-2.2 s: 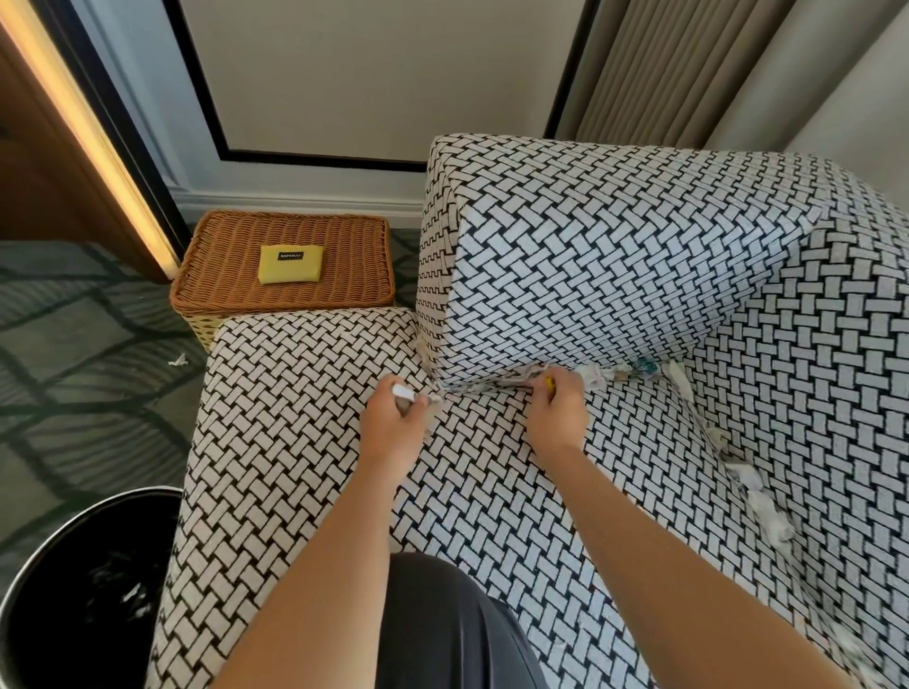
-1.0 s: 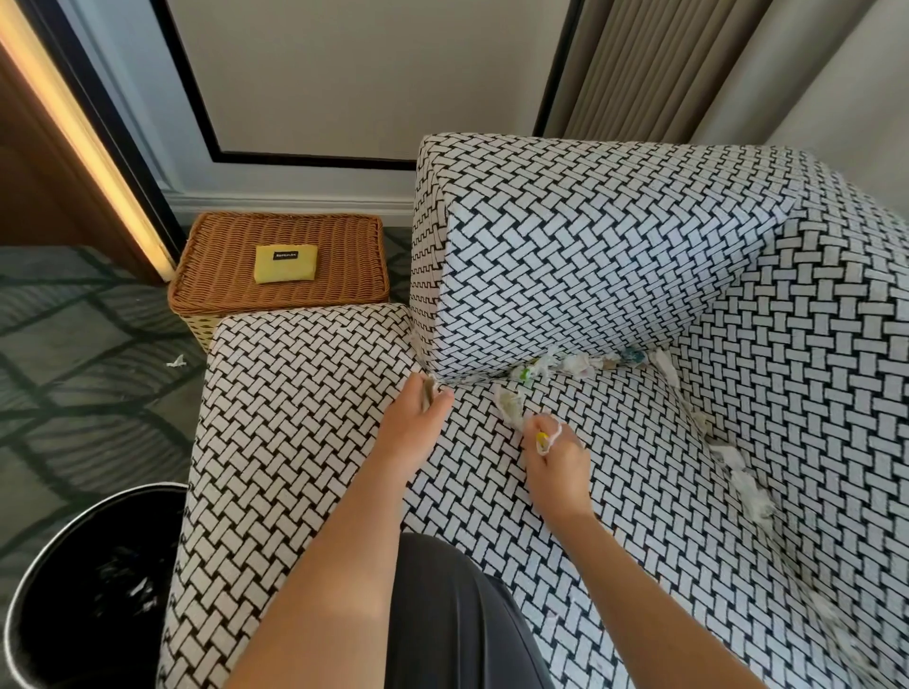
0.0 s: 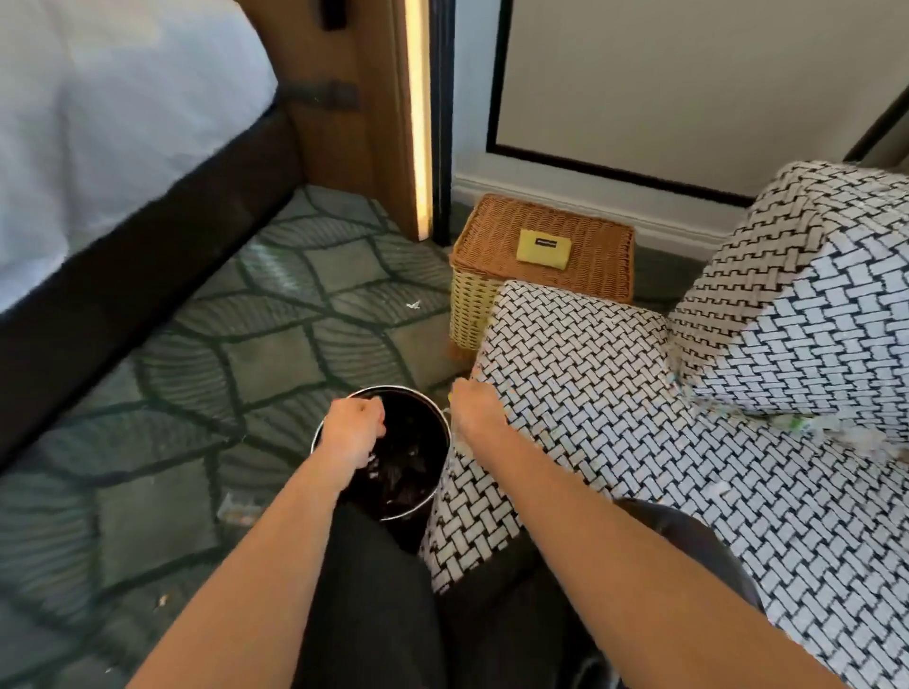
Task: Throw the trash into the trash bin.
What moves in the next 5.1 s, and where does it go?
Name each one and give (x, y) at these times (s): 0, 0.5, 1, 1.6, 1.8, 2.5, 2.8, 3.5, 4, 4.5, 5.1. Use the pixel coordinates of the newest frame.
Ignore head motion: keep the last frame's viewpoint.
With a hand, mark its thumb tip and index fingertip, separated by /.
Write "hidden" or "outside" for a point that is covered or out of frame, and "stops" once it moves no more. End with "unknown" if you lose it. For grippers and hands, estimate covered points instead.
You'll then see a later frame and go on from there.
small crumpled white paper: (454, 435) (365, 449) (383, 468) stops
white wrapper with red and yellow print: (454, 430) (408, 422) stops
white wrapper with green print: hidden hidden hidden hidden hidden hidden hidden hidden (684, 417) (671, 418) (646, 452)
left hand: (374, 407)/(381, 429) (343, 403)/(335, 424) (387, 395)/(374, 389) (630, 391)/(621, 368) (675, 412)/(660, 389) (696, 402)/(675, 376) (692, 392)/(675, 371) (682, 386)/(672, 383) (696, 392)/(694, 393) (694, 413)/(695, 398) (674, 400)/(664, 428)
right hand: (464, 392)/(452, 399) (397, 414)/(400, 428) (418, 392)/(416, 392) (690, 431)/(676, 428) (747, 437)/(736, 431) (732, 401)/(756, 410) (723, 404)/(744, 418) (732, 403)/(723, 403) (726, 412)/(717, 421) (717, 463)/(710, 435) (708, 495)/(714, 494)

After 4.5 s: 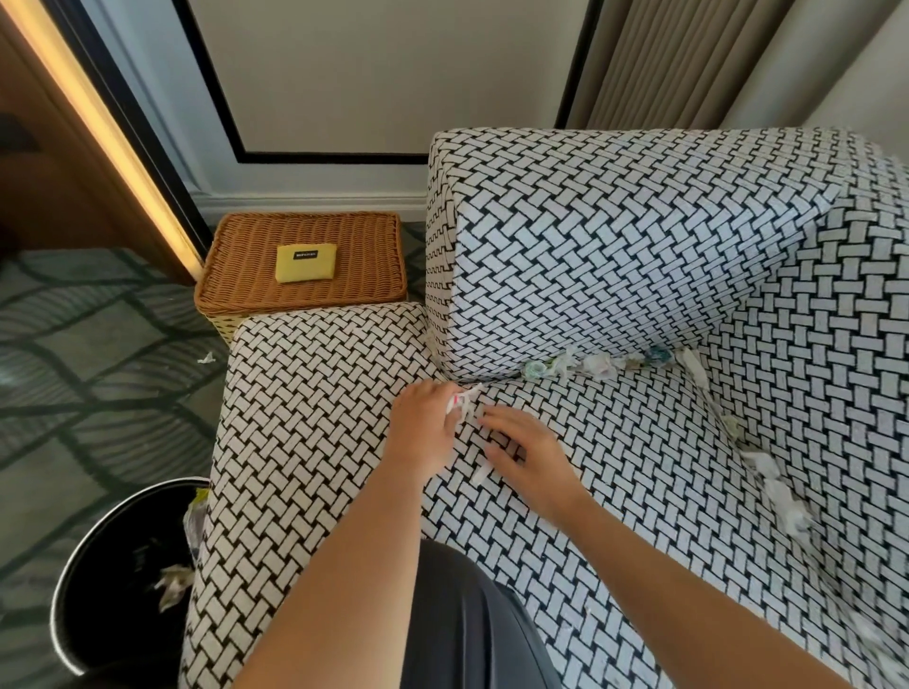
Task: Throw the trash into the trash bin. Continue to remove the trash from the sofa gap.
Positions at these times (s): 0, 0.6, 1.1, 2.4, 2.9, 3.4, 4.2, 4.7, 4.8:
white wrapper with green print: (462, 401) (436, 450) (223, 503) (136, 534) (143, 574) stops
tiny white paper scrap: (483, 473) (501, 476) hidden hidden hidden hidden hidden hidden hidden
left hand: (458, 399)/(459, 382) (415, 405)/(421, 433) (158, 464)/(172, 503) (102, 547)/(102, 546) (185, 503)/(208, 480) (340, 449)/(348, 434) (357, 344)/(338, 319) (358, 341)/(353, 325) (357, 342)/(355, 327)
right hand: (485, 444)/(474, 417) (487, 477)/(490, 475) (254, 445)/(260, 462) (145, 531)/(146, 516) (234, 437)/(229, 425) (432, 429)/(430, 414) (421, 374)/(428, 314) (426, 370)/(439, 338) (427, 363)/(441, 338)

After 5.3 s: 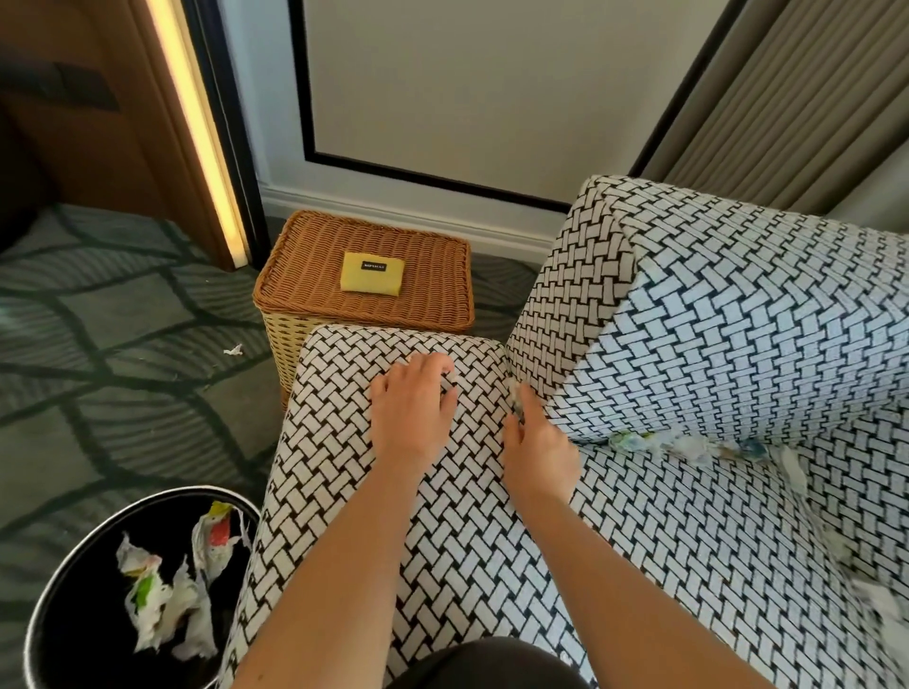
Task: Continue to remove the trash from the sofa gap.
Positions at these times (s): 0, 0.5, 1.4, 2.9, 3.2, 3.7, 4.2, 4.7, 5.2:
white tissue strip: (513, 389) (515, 392) (500, 408) (464, 402) (463, 402) (448, 390) (348, 427) (141, 562) (156, 593)
left hand: (454, 382)/(449, 367) (454, 388)/(453, 380) (458, 390)/(456, 389) (429, 398)/(426, 393) (427, 397)/(423, 394) (446, 385)/(418, 360) (329, 419)/(356, 447) (91, 553)/(111, 576) (131, 598)/(136, 598)
right hand: (513, 410)/(526, 374) (527, 423)/(524, 411) (519, 422)/(511, 424) (506, 409)/(509, 374) (508, 405)/(505, 378) (450, 405)/(439, 404) (356, 419)/(330, 422) (123, 589)/(122, 566) (167, 608)/(149, 633)

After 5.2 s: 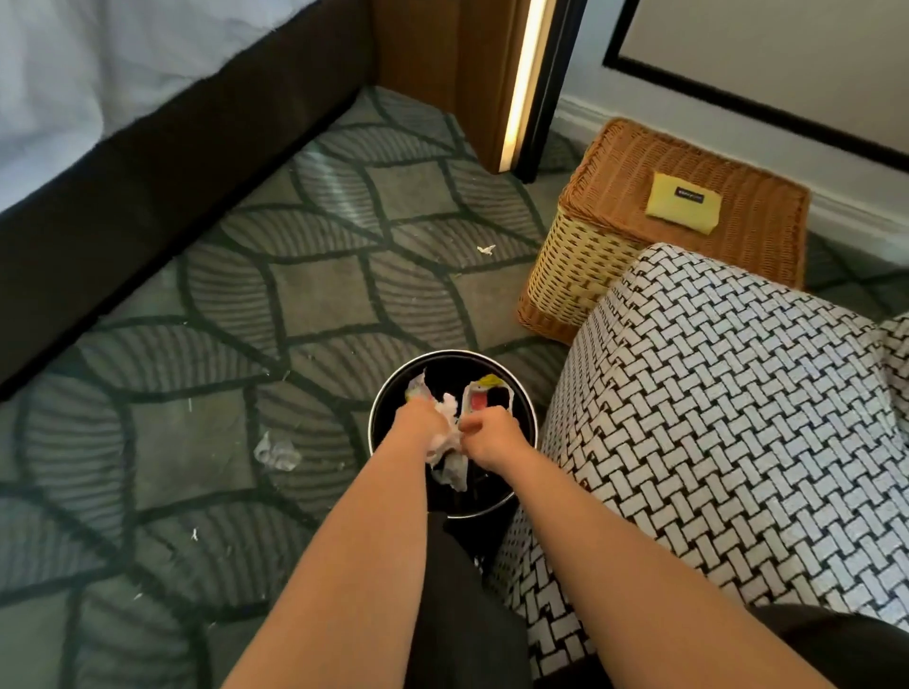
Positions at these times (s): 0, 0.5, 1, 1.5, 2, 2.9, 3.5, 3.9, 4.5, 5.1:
white tissue strip: (445, 428) (456, 444) (464, 450) (473, 456) stops
crumpled white and yellow wrapper: outside outside outside outside outside outside outside outside outside (896, 471)
left hand: (449, 424)/(443, 425) (457, 408)/(457, 427) (650, 425)/(640, 414) outside/(903, 486) outside outside outside outside outside (892, 465)/(894, 490)
right hand: (470, 444)/(462, 456) (497, 410)/(483, 406) (687, 425)/(667, 406) outside outside outside outside outside outside outside

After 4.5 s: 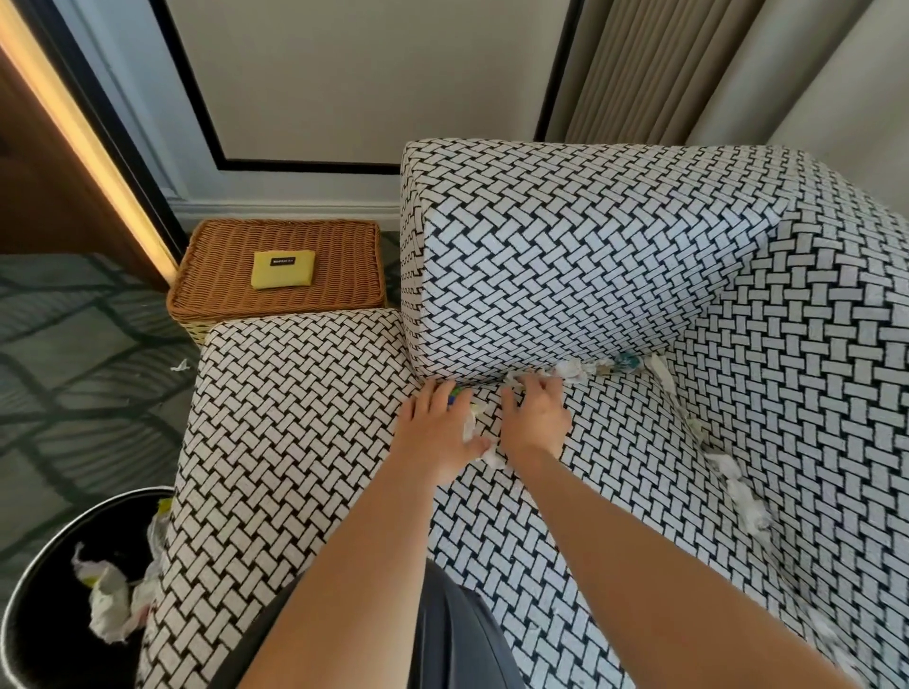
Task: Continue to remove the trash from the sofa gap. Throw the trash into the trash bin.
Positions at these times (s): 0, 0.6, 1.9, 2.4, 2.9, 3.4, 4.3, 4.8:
crumpled white and yellow wrapper: (469, 418) (370, 418) (375, 437) (384, 439) (385, 437) (340, 456) (30, 626) (63, 577)
crumpled white wrapper with blue print: (513, 384) (511, 411) (509, 443) (464, 484) (450, 500) (448, 471) (66, 543) (103, 545)
left hand: (490, 433)/(468, 380) (363, 417)/(380, 430) (384, 435)/(367, 460) (373, 431)/(364, 463) (373, 430)/(363, 464) (323, 438)/(328, 490) (20, 605)/(58, 608) (76, 577)/(76, 580)
right hand: (512, 382)/(527, 371) (500, 431)/(495, 452) (531, 410)/(524, 413) (465, 476)/(469, 436) (463, 492)/(440, 465) (433, 446)/(454, 484) (108, 522)/(103, 537) (118, 547)/(117, 539)

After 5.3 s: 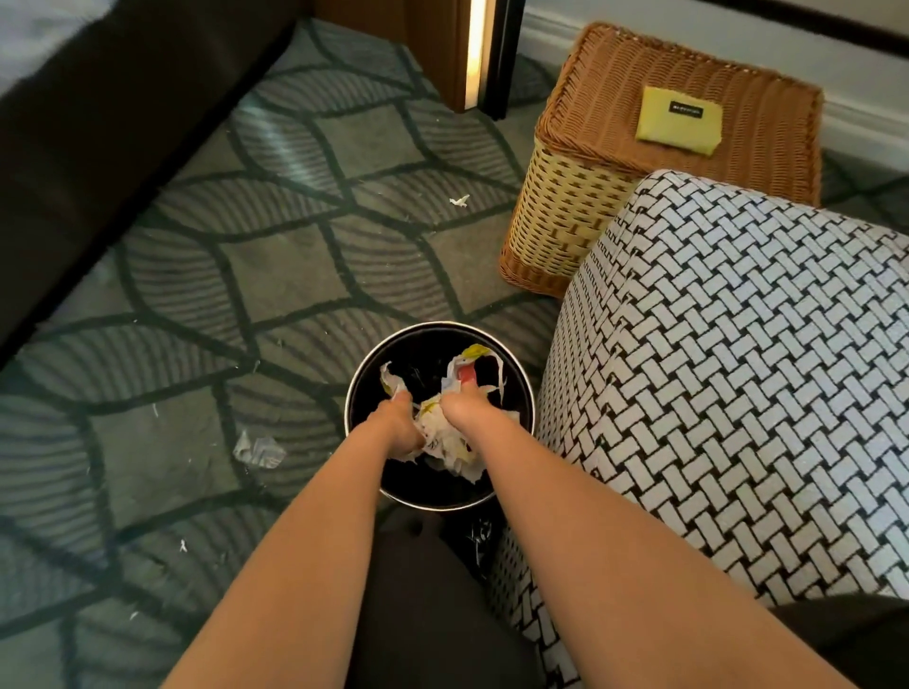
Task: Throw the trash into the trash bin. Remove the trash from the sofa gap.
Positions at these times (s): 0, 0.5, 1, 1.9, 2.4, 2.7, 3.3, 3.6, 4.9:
white wrapper with red and yellow print: (463, 374) (475, 378) (545, 421) hidden hidden hidden hidden hidden hidden
crumpled white and yellow wrapper: (429, 412) (454, 414) stops
crumpled white wrapper with blue print: (454, 438) (447, 459) stops
left hand: (424, 439)/(406, 398) (446, 375)/(448, 375) (771, 388)/(762, 391) outside outside outside outside outside outside
right hand: (439, 397)/(457, 390) (495, 343)/(473, 342) (860, 409)/(825, 391) outside outside outside outside outside outside

